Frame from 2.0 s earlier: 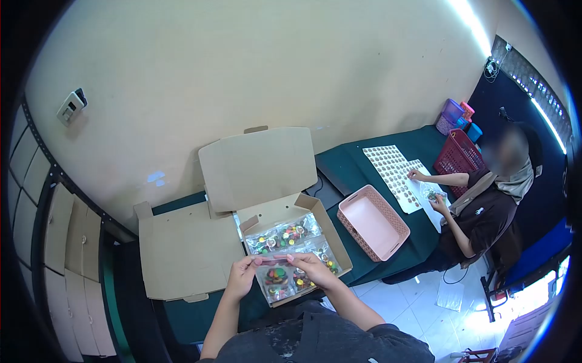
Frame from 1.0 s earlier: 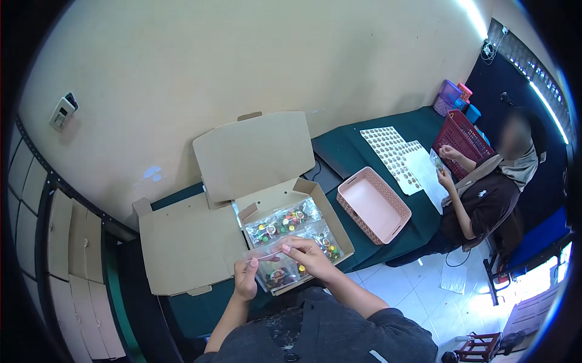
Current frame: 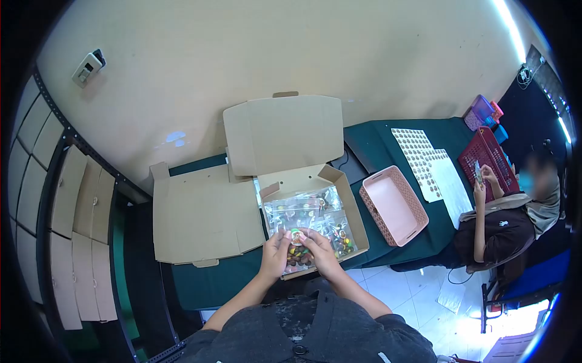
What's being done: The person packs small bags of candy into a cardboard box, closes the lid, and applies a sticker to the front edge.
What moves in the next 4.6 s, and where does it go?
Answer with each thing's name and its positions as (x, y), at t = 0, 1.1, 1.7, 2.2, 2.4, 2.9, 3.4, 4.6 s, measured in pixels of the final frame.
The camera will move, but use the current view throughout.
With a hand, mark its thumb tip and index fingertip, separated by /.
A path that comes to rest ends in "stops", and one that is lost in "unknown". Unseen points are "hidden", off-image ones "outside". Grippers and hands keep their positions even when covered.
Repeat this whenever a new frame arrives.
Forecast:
small clear zip bag of candy: (295, 238) (298, 257) (347, 225) (415, 208) (405, 219) (406, 234) stops
left hand: (287, 233)/(294, 235) (296, 245)/(295, 239) (281, 231)/(283, 218) (270, 228)/(273, 222) (262, 228)/(267, 222) (265, 215)/(267, 212) (255, 192)/(251, 188) (257, 187)/(256, 185)
right hand: (303, 236)/(294, 232) (310, 245)/(305, 245) (374, 209)/(359, 211) (417, 219)/(419, 214) (405, 222)/(409, 218) (410, 242)/(430, 232) (394, 205)/(405, 189) (345, 160)/(340, 163)

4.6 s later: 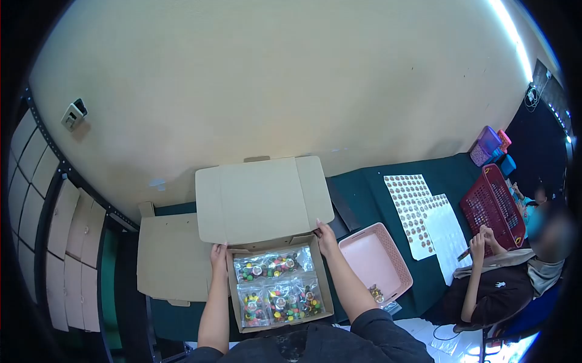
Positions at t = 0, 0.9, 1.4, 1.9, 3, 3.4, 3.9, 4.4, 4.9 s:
cardboard box of candy bags: (277, 280) (281, 288) (278, 281) (280, 274) (277, 256) (277, 256) (282, 263) stops
left hand: (225, 243)/(225, 240) (229, 279)/(233, 272) (238, 292)/(232, 282) (231, 286)/(223, 271) (231, 278)/(235, 272) (230, 279)/(236, 273) (231, 278)/(237, 274) (250, 296)/(240, 287) (291, 291)/(279, 301)
right hand: (318, 220)/(314, 222) (322, 265)/(320, 255) (321, 280)/(320, 273) (331, 276)/(337, 262) (287, 300)/(281, 273) (285, 303)/(272, 279) (283, 301)/(271, 283) (291, 306)/(286, 290) (369, 293)/(368, 287)

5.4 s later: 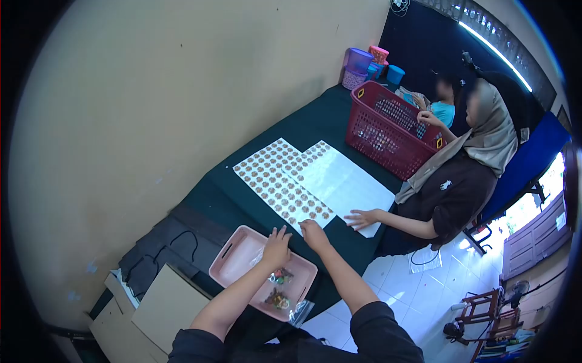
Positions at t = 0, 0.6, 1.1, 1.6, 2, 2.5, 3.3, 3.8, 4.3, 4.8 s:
small round sticker: hidden (294, 219) (301, 210) (259, 244) (235, 312) (224, 346) (215, 351) stops
left hand: (289, 248)/(291, 234) (282, 242)/(292, 232) (286, 233)/(291, 224) (246, 245)/(255, 242) (198, 315)/(184, 301) (207, 343)/(193, 324) (207, 346)/(192, 326) (211, 352)/(195, 330) unknown
right hand: (303, 227)/(300, 225) (297, 228)/(293, 223) (303, 214)/(305, 214) (265, 249)/(268, 243) (240, 312)/(240, 312) (229, 345)/(229, 346) (218, 348)/(220, 349) stops

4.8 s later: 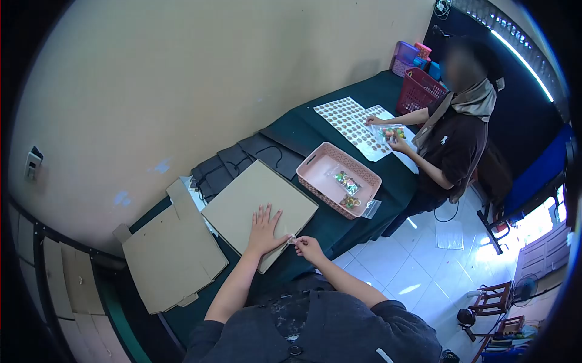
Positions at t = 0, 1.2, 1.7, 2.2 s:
left hand: (289, 237)/(280, 211) (289, 242)/(285, 223) stops
right hand: (293, 241)/(294, 243) (301, 221)/(309, 238) (296, 229)/(306, 242) (307, 218)/(310, 234)

